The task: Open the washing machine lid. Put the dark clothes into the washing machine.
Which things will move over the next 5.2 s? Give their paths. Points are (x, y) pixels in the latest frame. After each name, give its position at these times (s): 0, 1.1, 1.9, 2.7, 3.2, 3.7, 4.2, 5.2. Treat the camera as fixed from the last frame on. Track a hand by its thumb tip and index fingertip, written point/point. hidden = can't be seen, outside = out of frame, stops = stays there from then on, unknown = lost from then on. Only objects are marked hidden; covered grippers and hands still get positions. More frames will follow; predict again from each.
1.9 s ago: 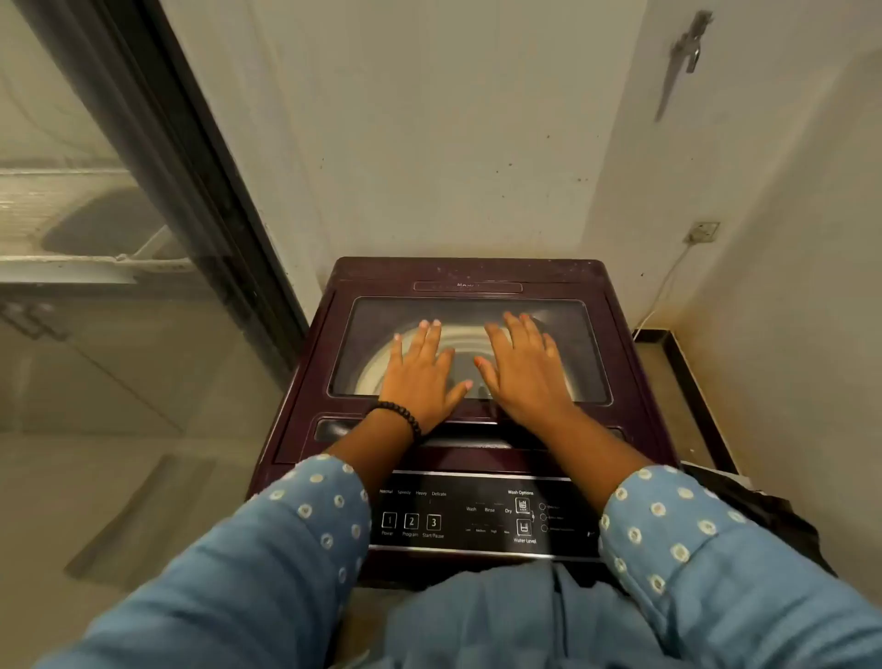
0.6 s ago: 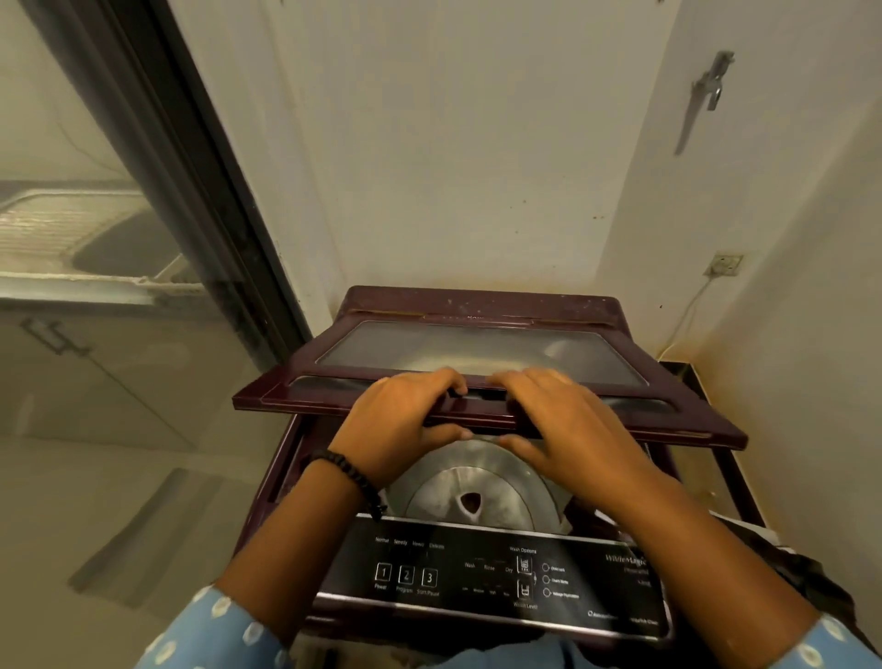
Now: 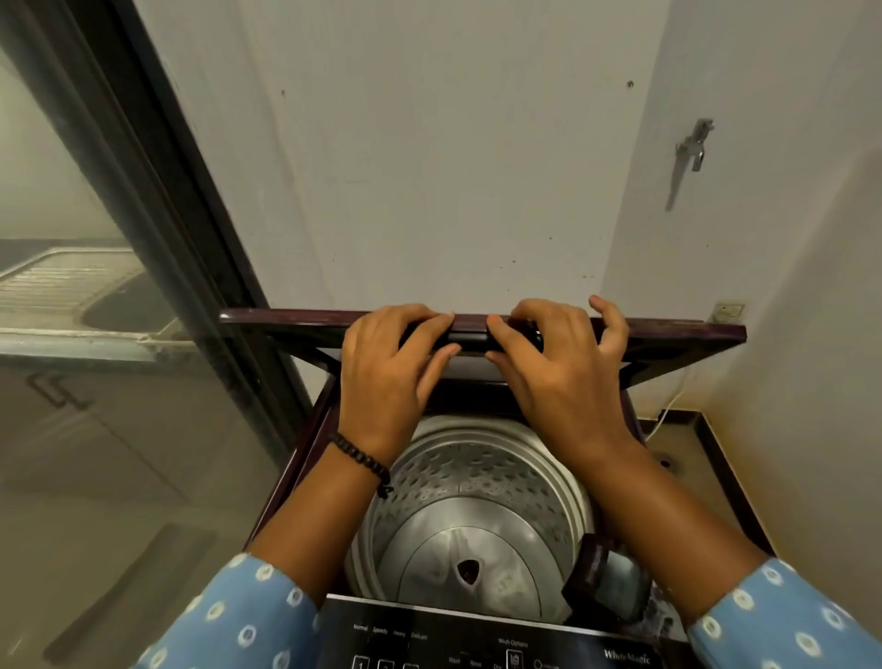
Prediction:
maroon washing machine lid with glass window: (475, 345) (478, 293) (479, 308) stops
left hand: (449, 338)/(438, 314) (467, 241)/(460, 194) (475, 236)/(466, 194) (493, 292)/(469, 243) (479, 419)/(458, 370) (522, 491)/(511, 435) (644, 532)/(651, 475) (733, 566)/(736, 530)
right hand: (501, 342)/(506, 316) (506, 219)/(510, 191) (505, 218)/(510, 196) (500, 283)/(514, 238) (488, 422)/(504, 381) (527, 502)/(552, 466) (656, 534)/(691, 510) (728, 599)/(742, 595)

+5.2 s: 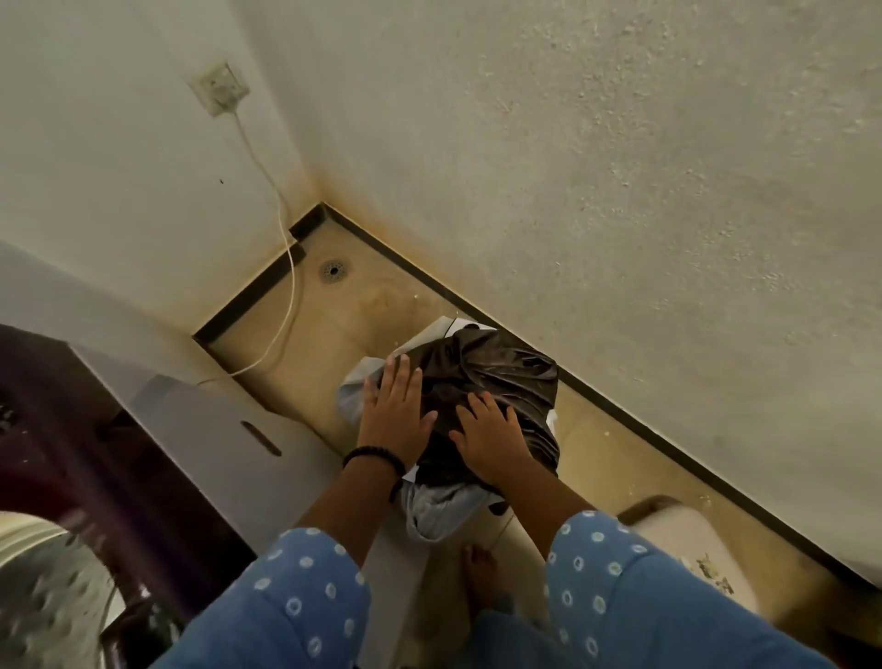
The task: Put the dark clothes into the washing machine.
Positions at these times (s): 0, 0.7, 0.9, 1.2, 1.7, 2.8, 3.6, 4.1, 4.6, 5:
dark brown satin cloth: (485, 386) (485, 386) (432, 380) (420, 388) (359, 437) (311, 481) (247, 578) (308, 512) (301, 535) (258, 595)
left hand: (434, 404)/(415, 360) (391, 420)/(373, 390) (382, 415)/(364, 385) (373, 411)/(356, 369) (351, 423)/(347, 381) (270, 413)/(289, 325) (246, 313)/(242, 217) (268, 454)/(270, 413) (205, 308)/(191, 310) (217, 360)/(164, 233)
right hand: (452, 428)/(459, 400) (431, 423)/(432, 405) (426, 406)/(430, 396) (420, 396)/(412, 386) (405, 363)/(392, 360) (318, 269)/(299, 197) (265, 328)/(237, 265) (315, 163)/(208, 94) (252, 377)/(230, 146) (120, 268)/(198, 261)

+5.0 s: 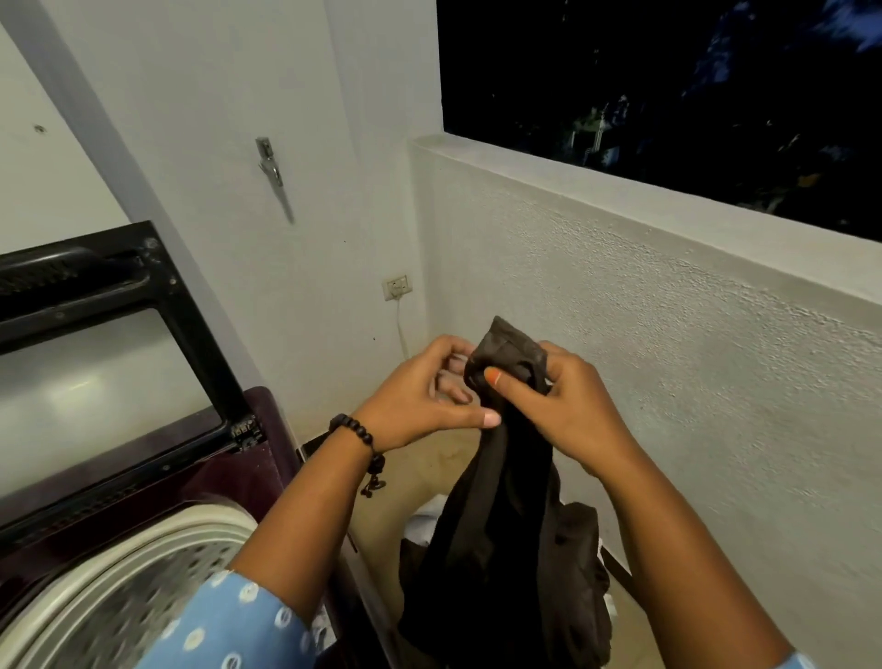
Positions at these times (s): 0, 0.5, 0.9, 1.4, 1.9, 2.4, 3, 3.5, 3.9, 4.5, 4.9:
dark brown satin cloth: (507, 524) (536, 493) (534, 526) (533, 496) (513, 521) (558, 458) (516, 511) (556, 430) (526, 503) (562, 433) (538, 487)
left hand: (494, 419)/(483, 363) (496, 471)/(479, 444) (530, 434)/(525, 424) (472, 399)/(480, 402) (497, 396)/(487, 386) (455, 438)/(465, 436) (486, 398)/(483, 367) (456, 431)/(463, 433) (484, 371)/(486, 352) (449, 404)/(445, 406) (526, 383)/(517, 304)
right hand: (487, 371)/(499, 376) (555, 320)/(539, 311) (511, 384)/(511, 360) (591, 296)/(559, 305) (501, 370)/(498, 382) (629, 236)/(606, 244) (488, 401)/(498, 387) (616, 247)/(631, 232) (467, 421)/(477, 335) (583, 296)/(593, 267) (508, 330)/(497, 310)

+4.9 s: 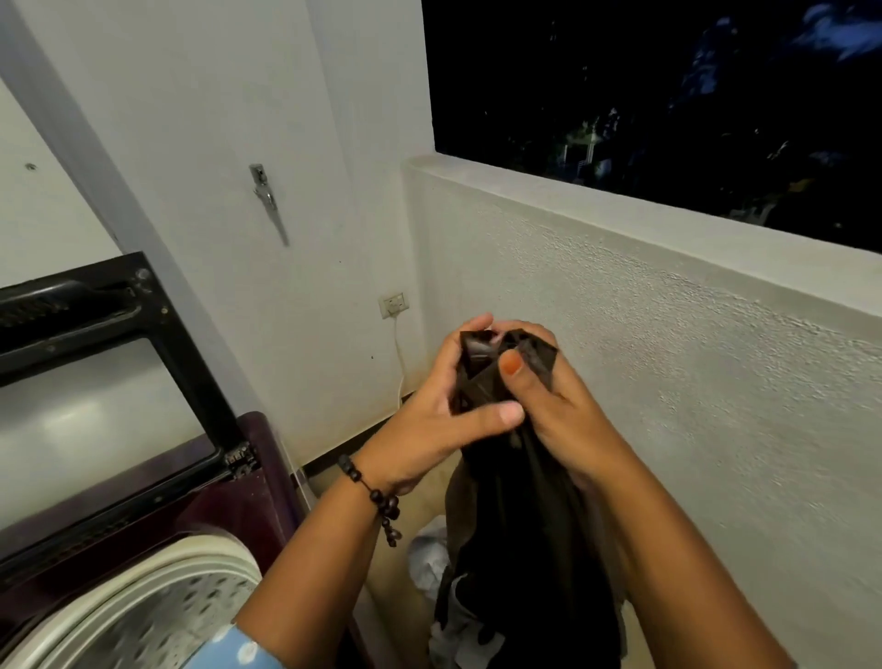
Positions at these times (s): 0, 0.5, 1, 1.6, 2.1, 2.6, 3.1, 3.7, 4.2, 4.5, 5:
dark brown satin cloth: (531, 517) (520, 515) (546, 564) (522, 637) (545, 564) (503, 432) (549, 387) (607, 457) (550, 405) (514, 388) (552, 400)
left hand: (515, 409)/(504, 326) (478, 362)/(474, 332) (534, 466)/(491, 302) (456, 482)/(482, 407) (390, 403)/(401, 357) (353, 273)/(403, 267) (481, 316)/(500, 317) (605, 449)/(546, 212) (482, 300)/(472, 238) (424, 266)/(403, 239) (455, 366)/(348, 315)
right hand: (493, 357)/(485, 334) (457, 479)/(492, 353) (482, 477)/(482, 458) (441, 593)/(472, 420) (547, 464)/(519, 406) (504, 490)/(517, 413) (600, 398)/(536, 325) (551, 430)/(506, 315) (582, 484)/(534, 346) (571, 455)/(510, 347) (562, 380)/(549, 322)

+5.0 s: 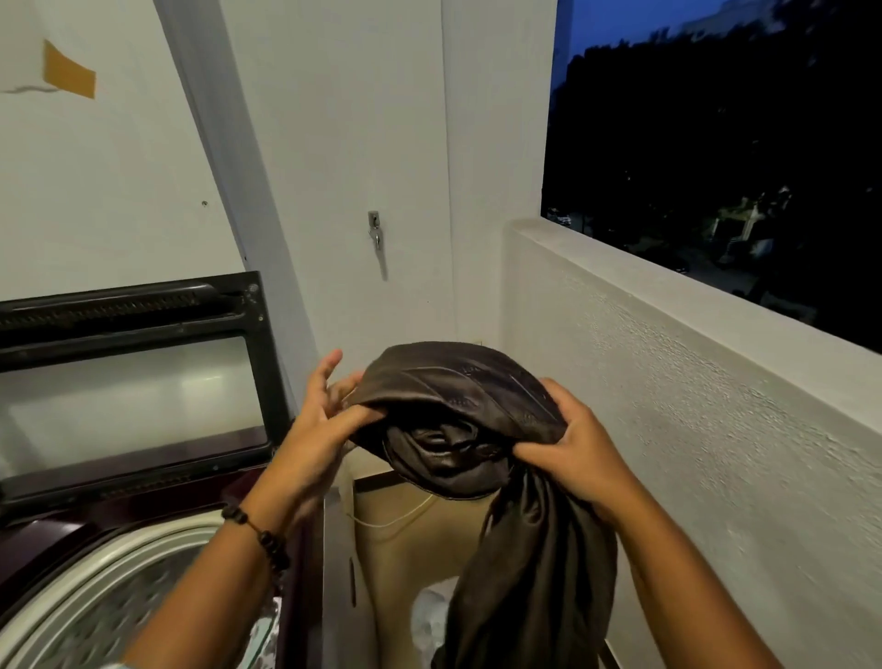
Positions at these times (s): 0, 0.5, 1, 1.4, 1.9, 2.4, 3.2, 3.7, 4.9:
dark brown satin cloth: (489, 462) (480, 514) (426, 432) (432, 445) (409, 515) (368, 431) (345, 460) (283, 483) (63, 553)
left hand: (398, 407)/(350, 348) (477, 448)/(459, 310) (366, 305)/(339, 272) (362, 397)/(332, 338) (430, 461)/(422, 318) (327, 324)/(298, 291) (342, 492)/(312, 308) (311, 387)/(312, 325) (96, 532)/(98, 519)
right hand: (510, 449)/(508, 393) (477, 435)/(459, 349) (472, 516)/(483, 401) (484, 437)/(503, 365) (409, 448)/(407, 345) (450, 524)/(496, 387) (405, 454)/(402, 361) (369, 496)/(435, 330) (165, 541)/(170, 527)

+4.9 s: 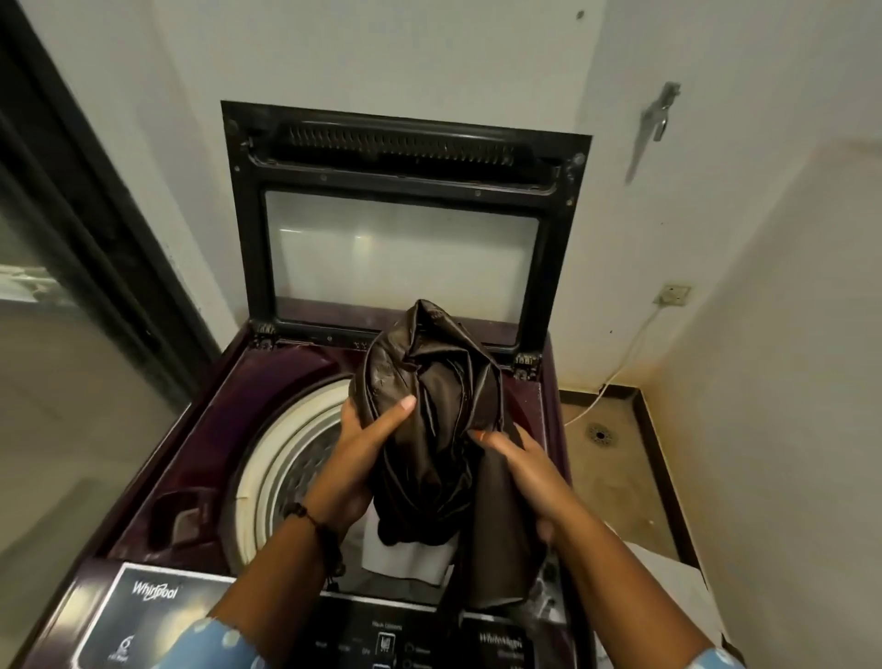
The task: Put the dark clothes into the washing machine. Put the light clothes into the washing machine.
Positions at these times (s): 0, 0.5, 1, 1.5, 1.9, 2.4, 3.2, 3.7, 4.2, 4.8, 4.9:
dark brown satin cloth: (438, 435) (410, 434) (412, 464) (416, 483) (416, 483) (416, 483) hidden hidden hidden hidden hidden
pale blue-white patterned cloth: (668, 600) (668, 600) (668, 600) (668, 600) (668, 600) (668, 600) (668, 600) (681, 655) (691, 655) outside outside
left hand: (419, 404)/(388, 379) (404, 453)/(385, 420) (396, 487)/(393, 474) (413, 490)/(380, 434) (421, 480)/(395, 418) (546, 496)/(540, 409) outside outside outside (826, 618)/(797, 634) (863, 581)/(818, 600)
right hand: (472, 435)/(471, 419) (429, 445)/(437, 430) (419, 466)/(435, 454) (404, 475)/(427, 422) (411, 481)/(426, 418) (541, 488)/(565, 419) outside outside outside outside outside

